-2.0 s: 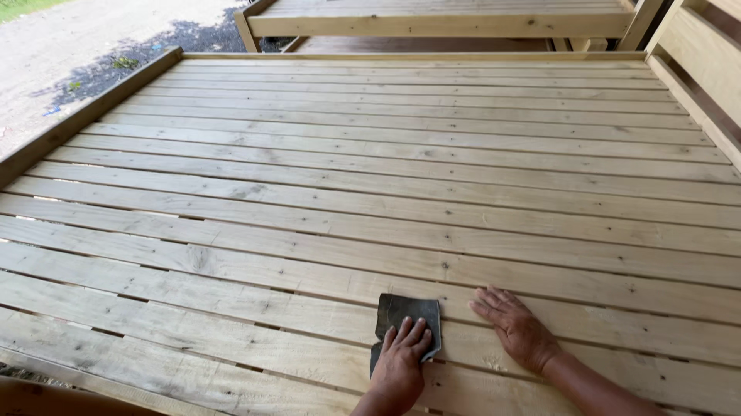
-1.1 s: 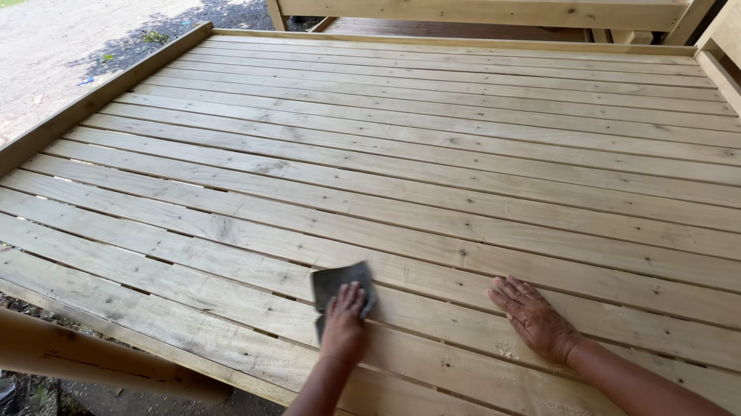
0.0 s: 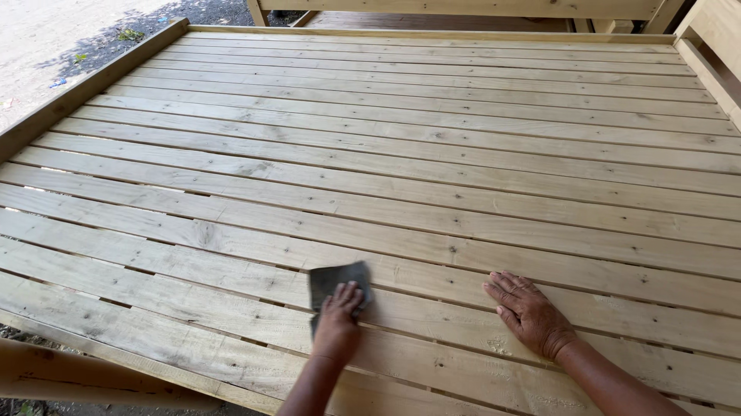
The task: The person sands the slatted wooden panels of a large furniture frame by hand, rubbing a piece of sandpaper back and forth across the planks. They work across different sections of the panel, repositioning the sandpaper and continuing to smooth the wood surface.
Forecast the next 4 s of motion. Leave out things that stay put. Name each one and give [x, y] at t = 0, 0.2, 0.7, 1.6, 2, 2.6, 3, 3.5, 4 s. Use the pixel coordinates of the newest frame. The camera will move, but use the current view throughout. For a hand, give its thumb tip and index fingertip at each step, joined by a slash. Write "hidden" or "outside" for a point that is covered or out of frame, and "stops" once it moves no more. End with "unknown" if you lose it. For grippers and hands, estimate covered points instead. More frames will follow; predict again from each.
dark gray sandpaper sheet: [339, 296] [374, 305] [350, 296] [335, 306] [424, 331] [389, 300] [444, 316] [433, 340] [395, 332]
left hand: [355, 310]/[363, 286] [382, 324]/[402, 302] [364, 313]/[378, 284] [354, 323]/[364, 294] [435, 375]/[454, 343] [401, 321]/[415, 294] [454, 342]/[471, 316] [444, 372]/[465, 342] [408, 363]/[427, 331]

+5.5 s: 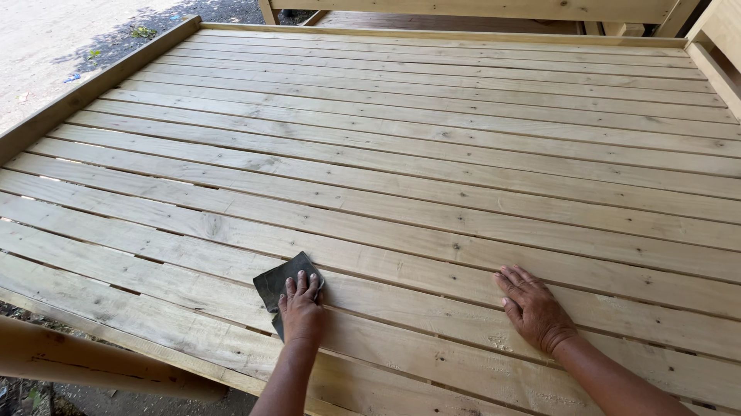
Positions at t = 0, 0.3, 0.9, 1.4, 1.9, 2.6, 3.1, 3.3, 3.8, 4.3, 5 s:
dark gray sandpaper sheet: [291, 291] [400, 323] [307, 309] [307, 318] [357, 322] [311, 286] [331, 304] [262, 293] [242, 293] [254, 295] [214, 278]
left hand: [323, 285]/[321, 263] [401, 349]/[421, 320] [316, 329]/[331, 297] [317, 332]/[336, 305] [361, 350]/[389, 323] [332, 288]/[338, 265] [343, 323]/[359, 291] [295, 287]/[288, 264] [273, 283]/[271, 265] [281, 296]/[286, 274] [246, 280]/[243, 252]
right hand: [503, 297]/[496, 271] [504, 297]/[497, 270] [502, 295]/[495, 270] [503, 296]/[493, 270] [502, 296]/[493, 270] [497, 295]/[489, 268] [492, 293]/[488, 266] [493, 294]/[489, 265] [487, 289]/[485, 260] [450, 288]/[458, 253] [401, 283]/[413, 251]

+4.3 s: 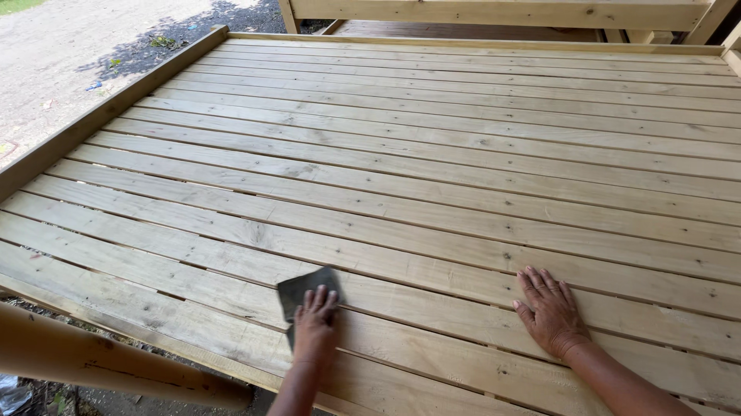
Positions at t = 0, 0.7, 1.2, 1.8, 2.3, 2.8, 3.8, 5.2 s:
dark gray sandpaper sheet: [310, 303] [269, 286] [274, 287] [279, 282] [274, 272] [277, 271] [300, 272] [314, 303]
left hand: [337, 304]/[340, 282] [300, 288]/[295, 260] [286, 300]/[294, 264] [300, 294]/[305, 264] [300, 282]/[297, 252] [302, 282]/[302, 250] [323, 278]/[324, 253] [343, 304]/[343, 284]
right hand: [510, 298]/[517, 263] [456, 292]/[467, 260] [441, 289]/[451, 256] [441, 288]/[452, 256] [441, 290]/[453, 258] [441, 290]/[453, 259] [440, 290]/[452, 258] [436, 289]/[449, 251]

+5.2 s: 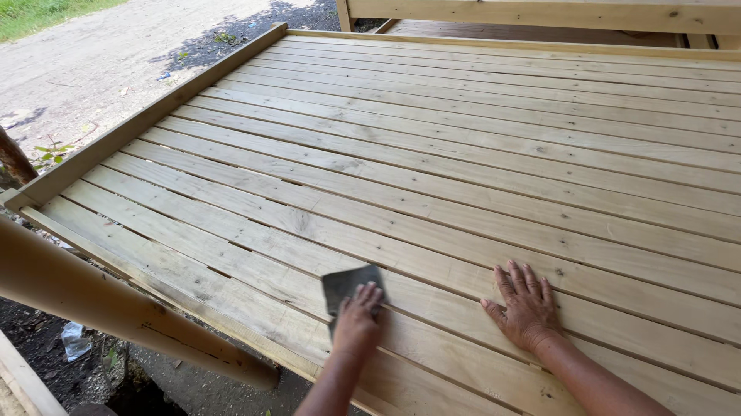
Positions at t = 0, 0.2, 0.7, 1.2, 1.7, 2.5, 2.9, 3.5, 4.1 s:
dark gray sandpaper sheet: [353, 299] [344, 291] [279, 291] [255, 280] [248, 271] [269, 278] [201, 255] [257, 245] [303, 254]
left hand: [382, 303]/[383, 283] [367, 292]/[372, 264] [306, 292]/[314, 275] [279, 280]/[289, 270] [269, 271]/[282, 258] [280, 295]/[294, 264] [222, 257]/[228, 233] [275, 258]/[282, 226] [315, 271]/[331, 243]
right hand: [480, 300]/[497, 262] [479, 300]/[497, 262] [472, 293]/[493, 259] [418, 304]/[435, 270] [405, 302]/[429, 269] [373, 283]/[395, 252] [368, 277]/[389, 247] [370, 264]/[383, 237] [376, 258]/[382, 233]

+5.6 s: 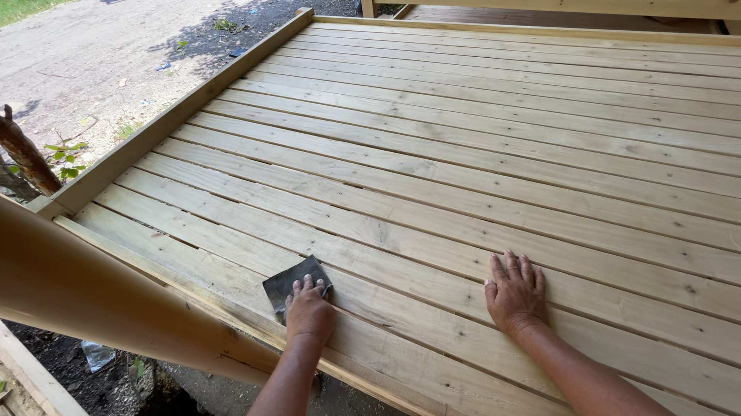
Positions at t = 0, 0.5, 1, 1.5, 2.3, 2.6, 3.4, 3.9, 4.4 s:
dark gray sandpaper sheet: [298, 289] [266, 280] [280, 270] [339, 290] [329, 292] [359, 302] [307, 281] stops
left hand: [321, 293]/[323, 274] [290, 283]/[294, 274] [287, 287]/[308, 272] [332, 315]/[330, 303] [276, 298]/[284, 286] [247, 301]/[257, 282] [253, 296]/[258, 283] stops
right hand: [485, 277]/[493, 248] [481, 277]/[490, 248] [472, 276]/[488, 247] [324, 342]/[319, 286] [312, 328]/[294, 308] [349, 332]/[324, 321] [303, 310]/[278, 305] [293, 310]/[268, 300] [302, 309]/[276, 307]

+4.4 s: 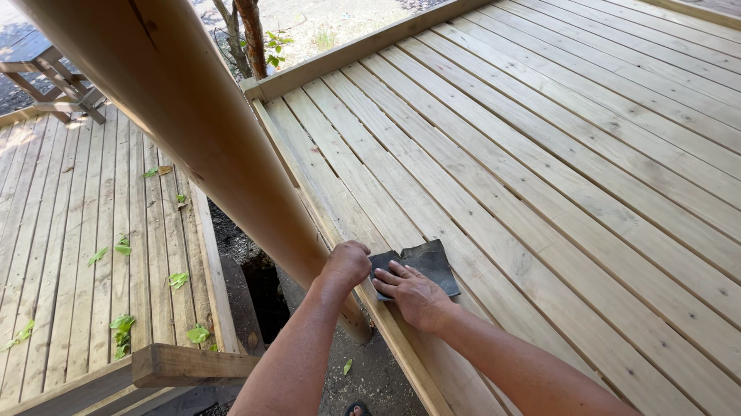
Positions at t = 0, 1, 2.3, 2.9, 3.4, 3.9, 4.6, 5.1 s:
dark gray sandpaper sheet: [413, 272] [398, 251] [396, 238] [379, 206] [374, 213] [413, 282] [462, 284] [548, 324]
left hand: [361, 260]/[371, 251] [355, 247]/[357, 230] [358, 220]/[358, 211] [350, 202]/[345, 197] [343, 193]/[345, 188] [355, 203]/[358, 200] [413, 243]/[419, 238] [534, 295]/[514, 245]
right hand: [396, 299]/[374, 281] [382, 271]/[361, 254] [375, 259]/[366, 235] [359, 220]/[348, 199] [343, 228]/[338, 211] [393, 313]/[372, 287] [436, 299]/[423, 272] [579, 306]/[547, 298]

